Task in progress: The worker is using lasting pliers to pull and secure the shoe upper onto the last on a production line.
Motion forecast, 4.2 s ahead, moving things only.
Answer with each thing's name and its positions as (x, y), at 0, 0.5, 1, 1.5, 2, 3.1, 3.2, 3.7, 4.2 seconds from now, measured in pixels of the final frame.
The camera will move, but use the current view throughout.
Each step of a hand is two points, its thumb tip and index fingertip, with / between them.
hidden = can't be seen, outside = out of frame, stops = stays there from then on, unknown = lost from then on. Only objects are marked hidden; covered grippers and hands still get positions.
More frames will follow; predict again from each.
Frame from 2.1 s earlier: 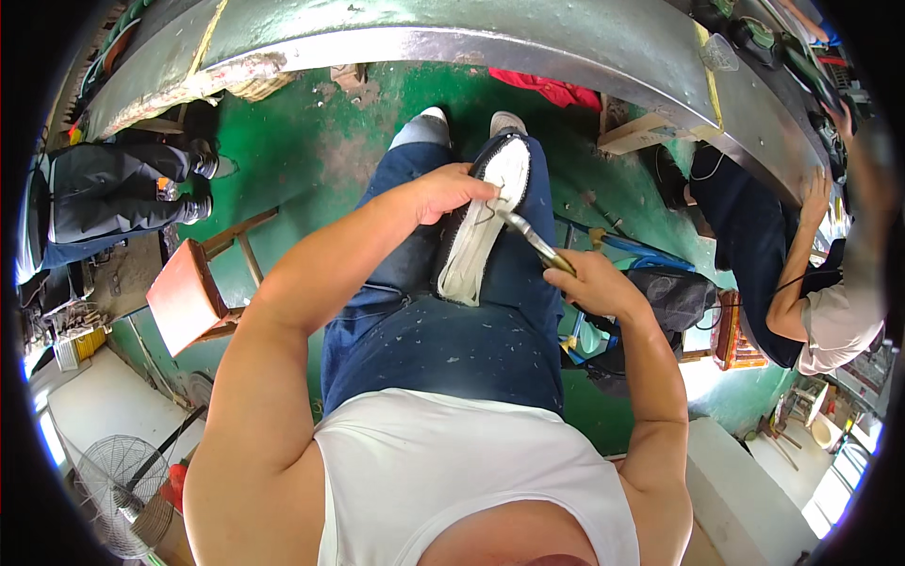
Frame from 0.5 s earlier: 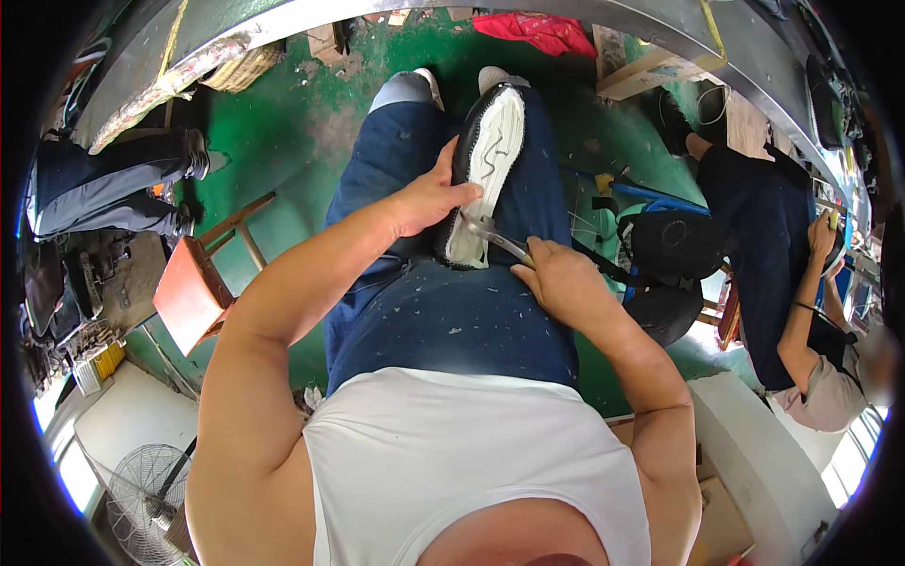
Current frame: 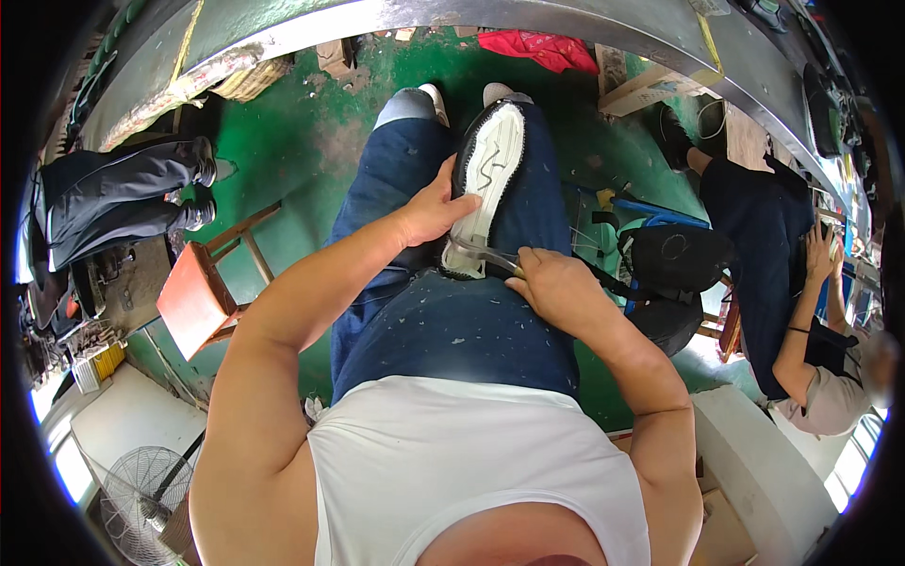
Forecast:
metal lasting pliers: (489, 256) (512, 270) (532, 230) (577, 76) outside outside outside (570, 52) (563, 163)
black shoe on green last: (484, 188) (491, 192) (489, 181) (311, 5) outside outside stops
black shoe on green last: hidden hidden hidden hidden hidden hidden hidden (446, 208) (469, 221)
left hand: (480, 199)/(462, 156) (467, 242)/(447, 189) (472, 218)/(448, 159) (304, 14)/(314, 0) outside unknown
right hand: (513, 280)/(527, 263) (531, 292)/(543, 294) (539, 257)/(536, 268) (583, 104)/(601, 65) outside outside outside (562, 70)/(580, 45) (543, 198)/(551, 170)

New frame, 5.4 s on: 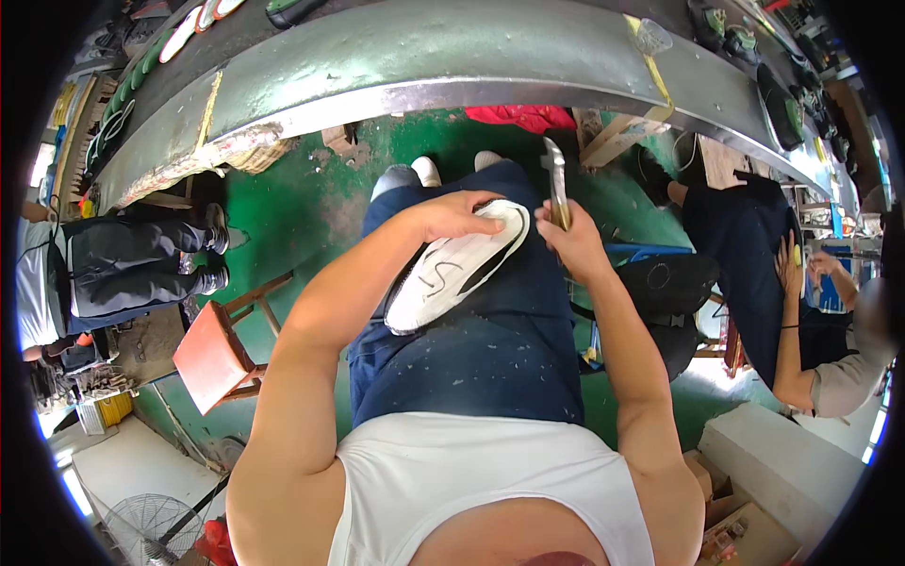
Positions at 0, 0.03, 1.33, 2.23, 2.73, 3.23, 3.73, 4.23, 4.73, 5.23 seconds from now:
metal lasting pliers: (557, 184) (564, 186) (453, 233) (445, 231) (434, 240) (418, 200) (480, 253) (513, 273) (482, 272) (501, 234)
black shoe on green last: (457, 266) (456, 263) (412, 264) (391, 265) (389, 264) (390, 257) (426, 255) (471, 249) stops
left hand: (505, 229)/(507, 204) (504, 221)/(506, 198) (427, 261)/(406, 169) (391, 216)/(389, 180) (383, 214)/(384, 187) (379, 223)/(378, 199) (404, 277)/(411, 236) (451, 283)/(456, 230) (433, 235)/(458, 238) (448, 239)/(450, 220)
right hand: (541, 218)/(544, 203) (546, 223)/(547, 206) (488, 268)/(487, 237) (455, 272)/(455, 269) (454, 268)/(460, 251) (415, 235)/(441, 223) (462, 276)/(471, 257) (527, 299)/(523, 272) (505, 298)/(511, 286) (520, 270)/(522, 241)

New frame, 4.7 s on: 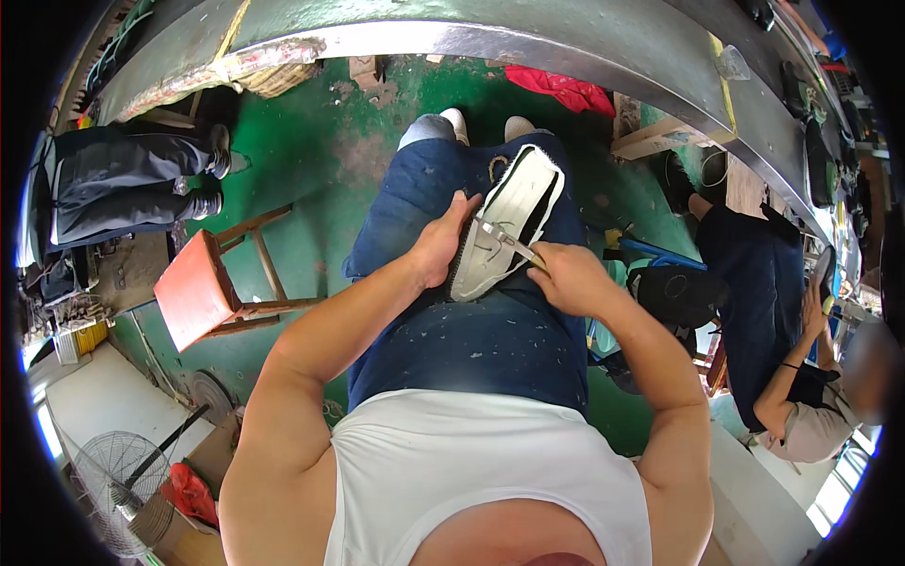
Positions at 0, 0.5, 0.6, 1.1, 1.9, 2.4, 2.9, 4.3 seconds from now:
metal lasting pliers: (513, 245) (539, 210) (540, 212) (538, 187) (510, 257) (583, 250) (551, 214) (548, 180)
black shoe on green last: (505, 222) (510, 217) (508, 217) (511, 218) (511, 220) (524, 197) (509, 217) (507, 222)
left hand: (469, 196)/(489, 203) (484, 203)/(486, 183) (490, 209)/(494, 179) (510, 232)/(521, 188) (479, 269)/(474, 207) (553, 170)/(549, 97) (500, 163)/(513, 178) (536, 193)/(516, 178)
right hand: (533, 276)/(541, 265) (552, 250)/(559, 222) (553, 246)/(560, 225) (545, 211)/(559, 212) (523, 280)/(531, 268) (566, 281)/(565, 266) (564, 249)/(572, 216) (565, 195)/(578, 209)

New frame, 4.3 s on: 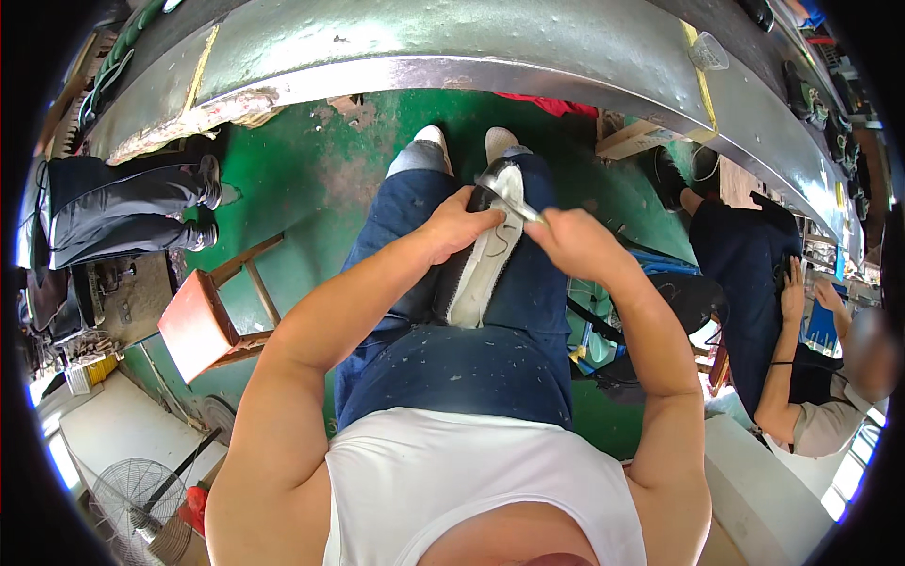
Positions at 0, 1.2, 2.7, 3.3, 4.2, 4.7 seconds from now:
metal lasting pliers: (515, 202) (514, 270) (514, 207) (556, 214) outside outside
black shoe on green last: (479, 246) (486, 233) (487, 249) (427, 204) outside outside
left hand: (505, 215)/(488, 198) (495, 248)/(479, 183) (478, 297)/(452, 228) (431, 168)/(430, 148) outside outside
right hand: (532, 217)/(549, 228) (539, 282)/(536, 258) (519, 245)/(532, 252) (560, 236)/(567, 231) outside (595, 1)/outside

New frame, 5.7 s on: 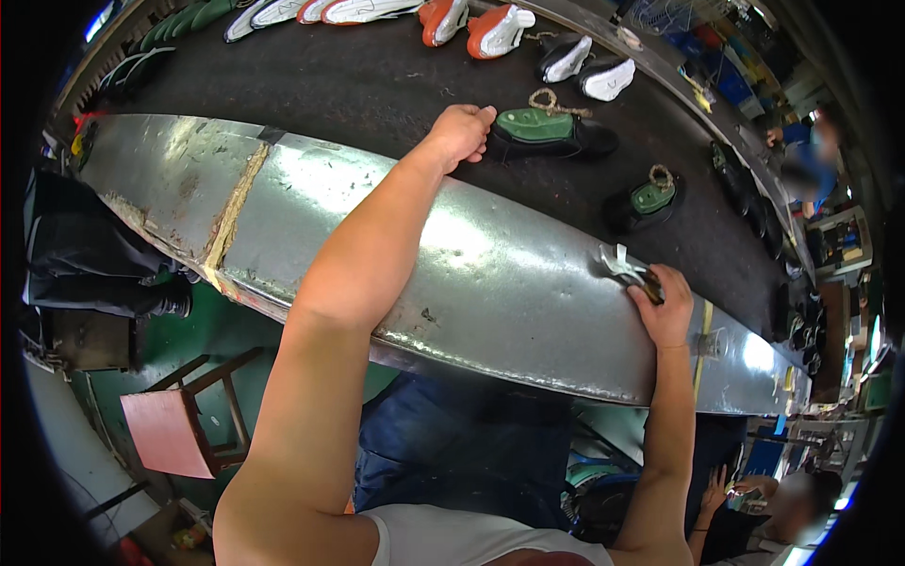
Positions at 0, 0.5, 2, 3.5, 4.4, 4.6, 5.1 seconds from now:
metal lasting pliers: (632, 275) (632, 273) (638, 294) (613, 264) (545, 462) (497, 501) (560, 464)
orange shoe on last: (372, 8) (372, 8) (372, 8) (358, 293) (497, 537) (502, 559) (490, 539)
orange shoe on last: (317, 8) (317, 8) (333, 9) (304, 205) (296, 280) stops
left hand: (497, 108)/(489, 131) (494, 122)/(492, 128) (331, 9)/(310, 19) (340, 266)/(319, 182) (475, 493)/(510, 449) (482, 501)/(517, 454) (497, 482)/(513, 444)
right hand: (632, 290)/(653, 269) (633, 288)/(653, 268) (637, 305)/(657, 283) (610, 299)/(640, 273) (519, 487)/(529, 463) (520, 500)/(525, 490) (538, 487)/(538, 477)

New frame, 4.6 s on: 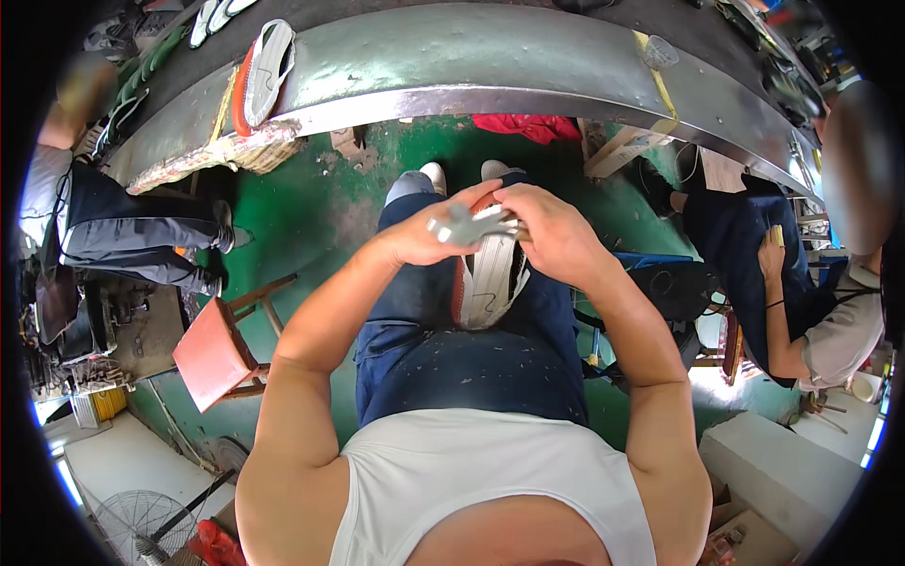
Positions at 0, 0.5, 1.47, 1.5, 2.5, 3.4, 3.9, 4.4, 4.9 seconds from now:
metal lasting pliers: (484, 226) (552, 187) (547, 242) (546, 243) (524, 244) (528, 244) (540, 189) (528, 269) (536, 285)
orange shoe on last: (489, 269) (482, 259) (493, 258) (493, 258) (488, 258) (489, 260) (496, 258) (494, 251) (505, 251)
left hand: (480, 250)/(498, 184) (487, 219)/(494, 181) (494, 250)/(502, 179) (493, 252)/(501, 180) (491, 228)/(493, 183) (495, 208)/(498, 186) (495, 253)/(505, 202) (468, 253)/(486, 232) (485, 298)/(471, 242)
right hand: (515, 227)/(506, 198) (540, 221)/(541, 218) (544, 281)/(547, 281) (545, 278)/(548, 278) (522, 271)/(511, 270) (535, 280)/(545, 275) (528, 220)/(523, 213) (509, 274)/(514, 257) (551, 304)/(552, 285)

